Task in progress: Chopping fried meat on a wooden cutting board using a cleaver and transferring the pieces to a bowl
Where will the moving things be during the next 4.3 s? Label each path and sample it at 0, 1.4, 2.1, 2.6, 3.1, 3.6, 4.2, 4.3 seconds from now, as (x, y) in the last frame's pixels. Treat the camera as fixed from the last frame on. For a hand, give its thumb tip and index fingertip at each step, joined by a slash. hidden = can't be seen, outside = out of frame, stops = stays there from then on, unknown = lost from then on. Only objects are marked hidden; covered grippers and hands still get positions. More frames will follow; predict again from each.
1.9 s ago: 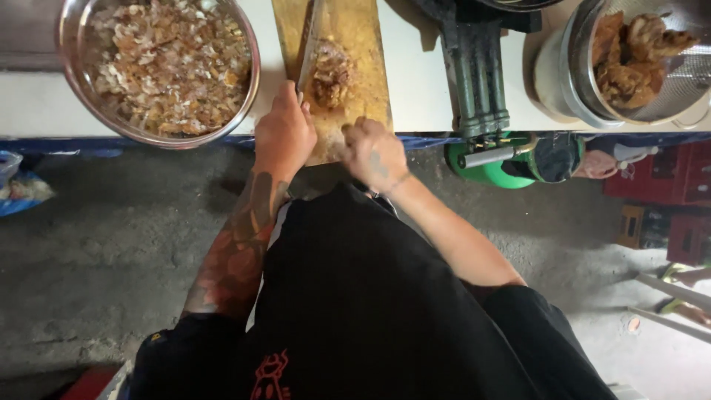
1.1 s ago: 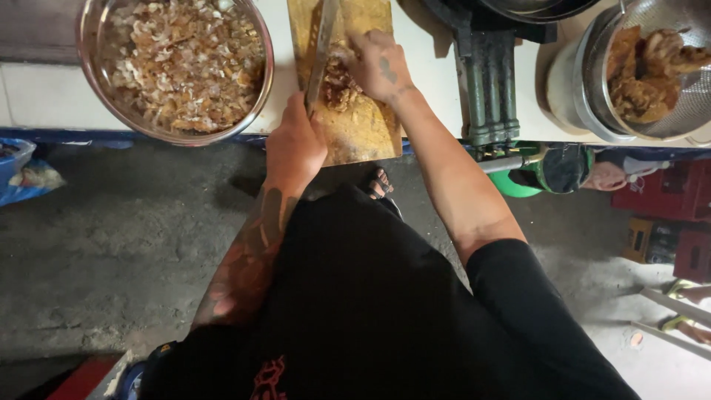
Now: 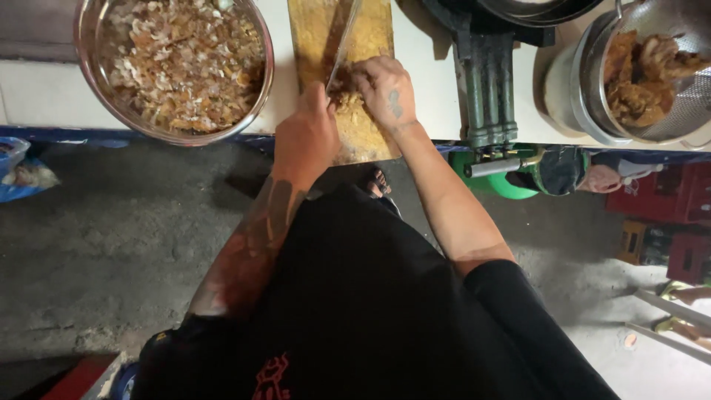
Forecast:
metal cleaver: (343, 47) (361, 54) (368, 58) (375, 57) (377, 68) (373, 67) (380, 70) (379, 84)
small pile of chopped meat: (350, 84) (356, 87) (357, 86) (357, 84) (359, 83) (361, 86) (367, 88) (367, 88)
left hand: (331, 109)/(323, 89) (341, 112)/(336, 97) (345, 118)/(341, 101) (348, 122)/(346, 104) (347, 128)/(346, 109) (349, 125)/(346, 109) (352, 137)/(346, 122) (351, 146)/(347, 125)
right hand: (359, 74)/(355, 68) (370, 82)/(368, 78) (373, 83)/(372, 82) (381, 92)/(376, 79) (379, 92)/(376, 83) (379, 97)/(379, 93) (381, 106)/(386, 93) (373, 111)/(381, 100)

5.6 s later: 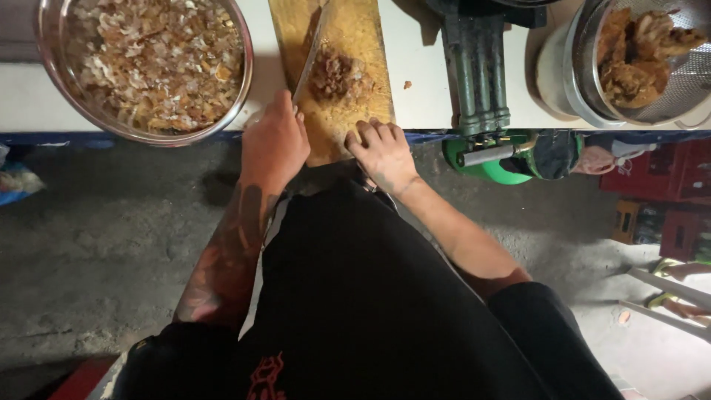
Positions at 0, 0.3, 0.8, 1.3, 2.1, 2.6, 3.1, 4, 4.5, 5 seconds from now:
metal cleaver: (311, 53) (315, 69) (310, 69) (310, 70) (338, 53) (345, 70) (354, 67) (282, 65) (340, 98) (156, 82)
wooden cutting board: (333, 69) (334, 87) (338, 78) stops
small pile of chopped meat: (339, 76) (339, 76) (339, 76) (339, 76) (330, 101) (339, 94) (349, 97) (349, 85) (349, 86) (107, 94)
left hand: (300, 118)/(289, 98) (300, 131)/(290, 111) (300, 132)/(289, 126) (305, 133)/(290, 123) (317, 124)/(308, 102) (323, 129)/(321, 118) (324, 127)/(322, 114) (284, 121)/(276, 125) (334, 141)/(326, 145) (171, 138)/(149, 116)
right hand: (354, 147)/(348, 134) (382, 155)/(375, 150) (418, 82)/(410, 82) (418, 71)/(409, 76) (355, 79)/(348, 73) (343, 109)/(372, 64) (348, 104)/(372, 65) (350, 121)/(375, 63) (356, 110)/(374, 59) (220, 60)/(201, 27)

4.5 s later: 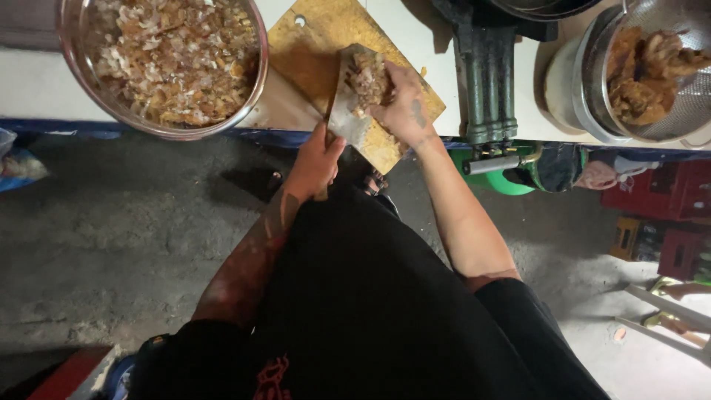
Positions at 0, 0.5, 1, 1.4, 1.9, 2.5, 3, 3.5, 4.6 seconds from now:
metal cleaver: (351, 98) (173, 71) (174, 73) (179, 68) (128, 65) (218, 57) (341, 63) (353, 85) (185, 76)
wooden cutting board: (353, 76) (353, 76) (353, 76) (353, 76) (353, 76) (348, 70) (372, 72) (367, 86) (367, 86)
small pile of chopped meat: (368, 81) (207, 43) hidden hidden hidden hidden hidden hidden hidden
left hand: (342, 140)/(334, 144) (185, 127)/(163, 105) (141, 136)/(138, 122) (140, 138)/(139, 113) (127, 115)/(120, 108) (221, 129)/(203, 112) (322, 122)/(314, 103) (332, 138)/(324, 131) (160, 137)/(149, 128)
right hand: (366, 111)/(386, 61) (237, 53)/(220, 19) (241, 95)/(240, 60) (243, 97)/(248, 62) (176, 81)/(168, 54) (312, 127)/(320, 100) (393, 144)/(399, 127) (401, 109)/(417, 94) (281, 77)/(285, 64)

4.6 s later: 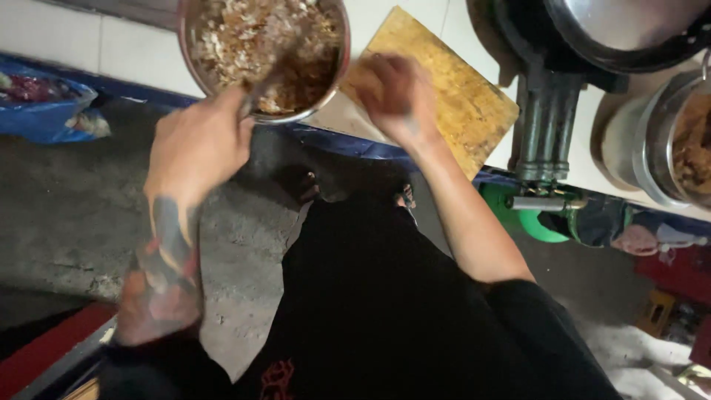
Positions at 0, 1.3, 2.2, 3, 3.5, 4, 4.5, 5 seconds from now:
metal cleaver: (278, 67) (396, 108) (417, 103) (410, 99) (412, 97) (385, 85) (380, 83) (403, 84)
chunk of fried meat: hidden hidden outside (605, 126) (507, 125) (437, 112) (427, 112) (432, 110)
left hand: (245, 116)/(235, 106) (367, 157)/(357, 141) (391, 147)/(375, 142) (385, 146)/(375, 132) (387, 144)/(375, 128) (364, 139)/(354, 127) (360, 135)/(349, 127) (378, 143)/(367, 133)
right hand: (356, 82)/(362, 71) (414, 141)/(424, 124) outside unknown

